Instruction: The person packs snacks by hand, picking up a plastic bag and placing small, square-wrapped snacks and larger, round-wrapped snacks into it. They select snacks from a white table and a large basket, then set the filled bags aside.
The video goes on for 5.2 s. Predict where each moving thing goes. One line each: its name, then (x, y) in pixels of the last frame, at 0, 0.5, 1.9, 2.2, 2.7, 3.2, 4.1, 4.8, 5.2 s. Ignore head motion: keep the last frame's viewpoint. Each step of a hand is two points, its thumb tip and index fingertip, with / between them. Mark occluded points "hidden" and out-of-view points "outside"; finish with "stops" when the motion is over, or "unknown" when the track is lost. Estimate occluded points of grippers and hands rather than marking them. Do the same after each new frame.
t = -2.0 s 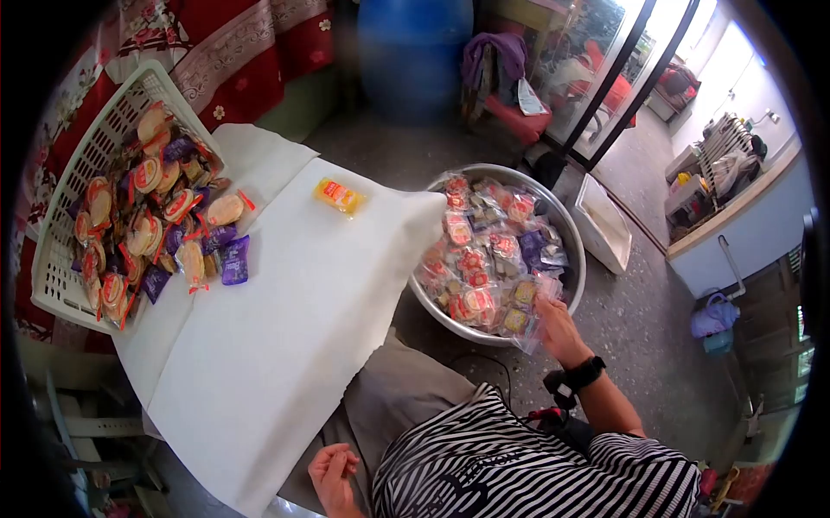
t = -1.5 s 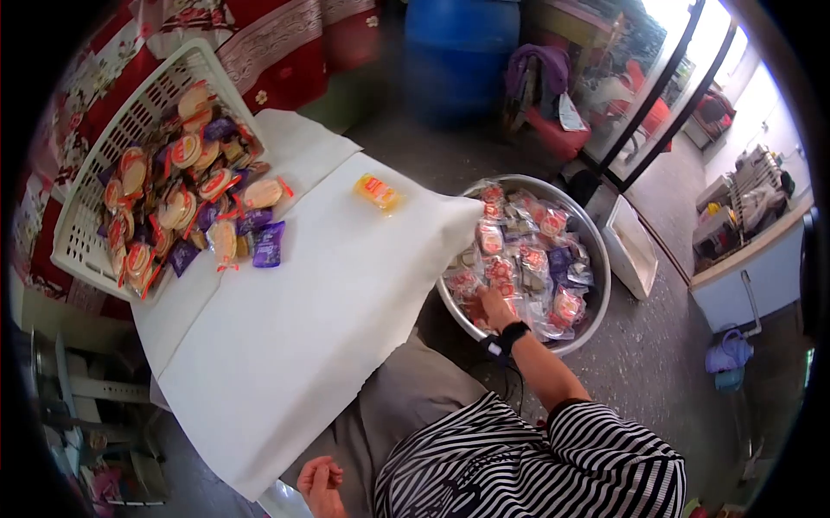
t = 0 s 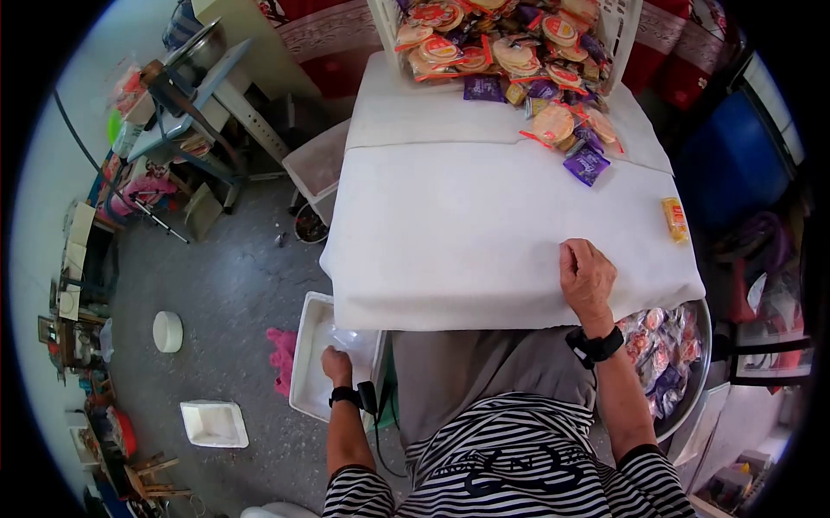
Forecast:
clear plastic bag: (348, 339) (403, 316) (503, 245) (498, 245) (495, 252) stops
stack of clear plastic bags: (354, 371) (354, 371) (354, 371) (354, 371) (354, 371) (354, 371) (291, 343) (319, 329) (311, 352)
left hand: (339, 349)/(337, 350) (410, 302)/(408, 276) (553, 295)/(544, 267) (543, 287)/(544, 281) (447, 305)/(443, 309) (355, 327)/(336, 344) (342, 333)/(343, 340) (339, 344)/(342, 350) (337, 361)/(338, 365)
right hand: (565, 243)/(570, 246) (562, 255)/(562, 251) (566, 261)/(568, 277) (564, 256)/(565, 274) stops

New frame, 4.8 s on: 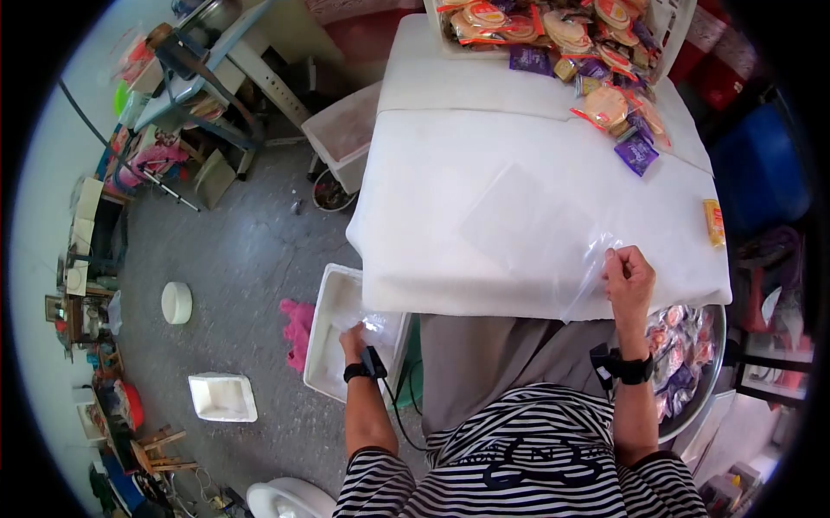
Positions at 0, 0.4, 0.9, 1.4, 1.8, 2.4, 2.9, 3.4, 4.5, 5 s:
clear plastic bag: (538, 233) (538, 234) (543, 238) (537, 246) (423, 329) hidden hidden hidden hidden hidden
stack of clear plastic bags: (361, 324) (353, 336) (344, 361) (342, 361) (359, 366) (418, 351) (429, 419) (446, 402) (415, 70) (422, 77)
left hand: (358, 319)/(360, 325) (355, 337)/(356, 341) (333, 357)/(336, 346) (326, 369)/(331, 354) (382, 386)/(377, 376) (480, 410)/(455, 354) (428, 431)/(424, 379) (440, 397)/(436, 354) (455, 214)/(425, 182) (448, 218)/(425, 181)
right hand: (609, 248)/(611, 263) (612, 249)/(611, 262) (617, 251)/(616, 242) (591, 273)/(581, 270) (390, 360)/(387, 342) (425, 360)/(424, 322) (429, 400)/(410, 389) (456, 366)/(441, 354) (420, 99)/(419, 97) (406, 90)/(410, 97)

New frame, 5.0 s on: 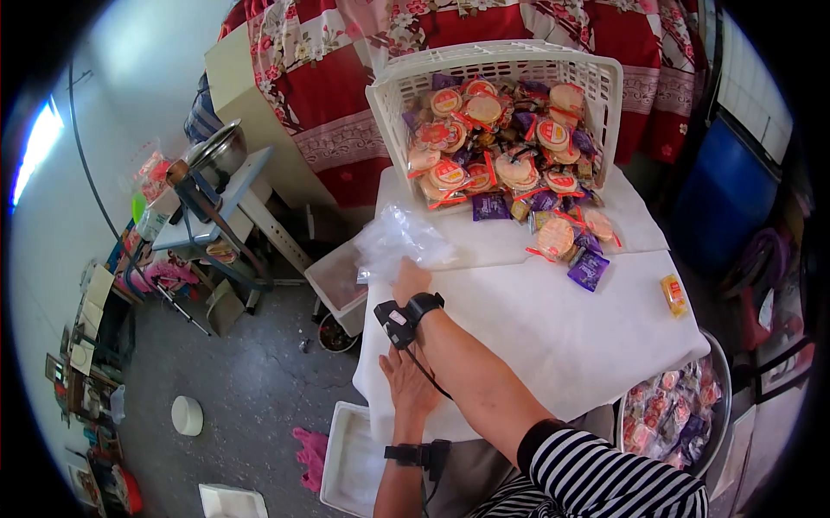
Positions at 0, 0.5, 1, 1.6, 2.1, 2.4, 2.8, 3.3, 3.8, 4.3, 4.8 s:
clear plastic bag: hidden (402, 296) (426, 310) (498, 354) (502, 342) (502, 341) (507, 341) (503, 342) (504, 337) (492, 339) (498, 332)
left hand: (434, 363)/(412, 335) (436, 364)/(419, 332) (436, 360)/(416, 341) (511, 387)/(512, 389) (524, 379)/(519, 378) (526, 379)/(523, 379) (519, 375)/(517, 380) (528, 380)/(522, 380) (522, 382)/(519, 381) (510, 385)/(514, 378) (484, 380)/(481, 373)
right hand: (391, 254)/(395, 258) (423, 278)/(424, 281) (456, 295)/(467, 297) (535, 354)/(536, 345) (536, 368)/(532, 374) (536, 371)/(533, 379) (538, 370)/(533, 375) (535, 370)/(530, 373) (532, 378)/(527, 380) (531, 367)/(533, 356) (535, 341)/(533, 342)

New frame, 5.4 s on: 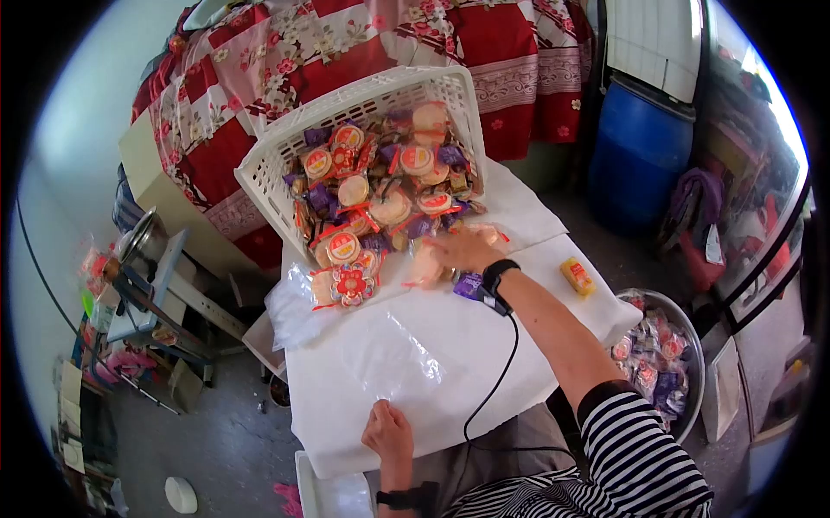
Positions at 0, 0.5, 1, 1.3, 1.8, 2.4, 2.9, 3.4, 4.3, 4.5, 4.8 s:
clear plastic bag: (392, 356) (390, 362) (390, 366) (394, 372) (406, 381) (396, 383) (377, 387) (380, 386) (383, 386) (381, 387) (377, 390)
round rice cracker packet: (485, 236) (473, 265) (482, 266) (454, 421) (430, 392) (386, 379) (362, 380) stops
round rice cracker packet: (427, 264) (402, 314) (402, 314) (402, 314) (402, 314) (402, 314) (402, 314) (391, 317) (456, 418) (448, 403) (426, 408)
purple snack packet: (471, 285) (500, 307) stops
left hand: (386, 405)/(385, 402) (386, 406)/(385, 402) (387, 406)/(382, 399) (389, 409)/(383, 400) (413, 419)/(406, 411) (412, 422)/(402, 401) (412, 423)/(397, 398) (414, 422)/(406, 400) (410, 420)/(402, 407) (407, 428)/(399, 412) (406, 428)/(395, 410)
right hand: (434, 247)/(432, 235) (467, 270)/(462, 252) (493, 262)/(499, 269) (472, 410)/(461, 408) (452, 387)/(454, 378) (442, 424)/(425, 406) (434, 434)/(427, 424) (405, 315)/(394, 302) (470, 396)/(467, 396) (461, 389)/(459, 390) (449, 392)/(441, 387)

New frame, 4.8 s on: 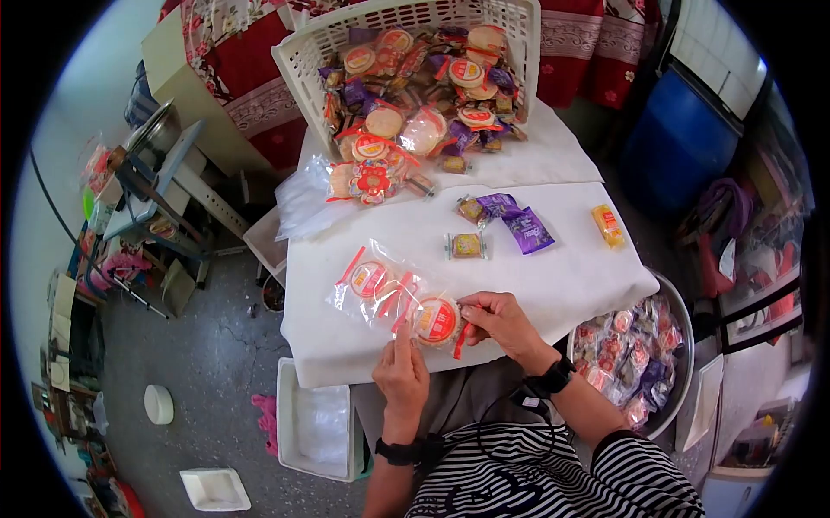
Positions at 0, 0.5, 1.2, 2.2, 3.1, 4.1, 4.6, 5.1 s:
clear plastic bag: (386, 291) (380, 297) (395, 300) (616, 371) hidden hidden hidden hidden
round rice cracker packet: (371, 280) (358, 282) (368, 285) (615, 351) hidden hidden hidden hidden
round rice cracker packet: (434, 321) (387, 303) (392, 305) (620, 381) hidden hidden hidden hidden
left hand: (410, 340)/(403, 316) (409, 341)/(405, 317) (415, 350)/(419, 332) (424, 302)/(423, 295) (427, 305)/(422, 295) (429, 309)/(427, 298) (285, 243)/(284, 236) (306, 416)/(307, 419)
right hand: (464, 307)/(454, 302) (443, 302)/(433, 296) (454, 323)/(456, 317) (640, 389)/(632, 378) (667, 374)/(665, 375) (484, 276)/(485, 272) (476, 272)/(476, 271) (473, 269)/(474, 269)

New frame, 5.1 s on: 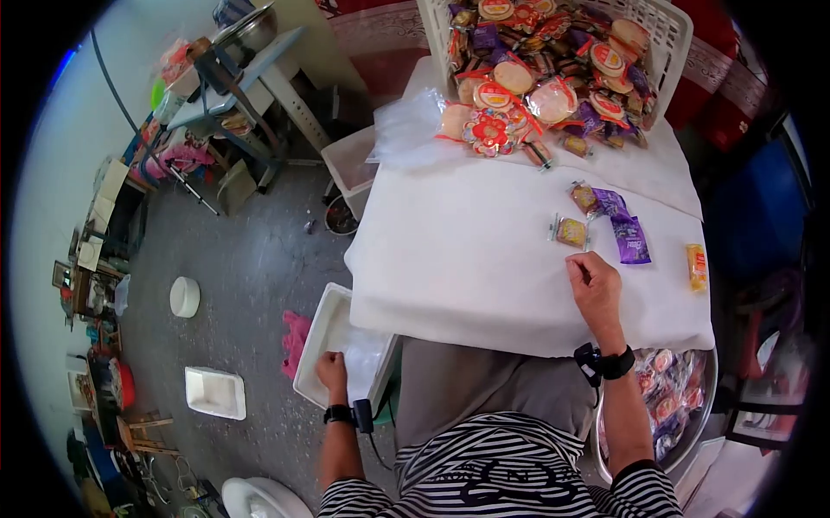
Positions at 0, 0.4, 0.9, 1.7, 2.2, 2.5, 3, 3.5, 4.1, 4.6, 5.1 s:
clear plastic bag: hidden hidden hidden (353, 357) (434, 264) (538, 230) (526, 233) (525, 231) (527, 231) (516, 249) (501, 253)
left hand: (339, 349)/(338, 353) (360, 345)/(354, 346) (367, 335)/(353, 347) (321, 350)/(331, 361) (423, 285)/(422, 285) (536, 276)/(541, 275) (545, 291)/(543, 291) (544, 296)/(540, 295) (547, 287)/(539, 285) (501, 273)/(499, 277) (519, 292)/(521, 280)
right hand: (572, 259)/(573, 259) (572, 259)/(575, 260) (572, 260)/(574, 260) (572, 262)/(574, 260) (574, 263)/(576, 262) (569, 272)/(565, 273) (552, 280)/(548, 286) (550, 280)/(548, 285) (554, 280)/(546, 285) (555, 286)/(554, 288) (558, 276)/(560, 285)

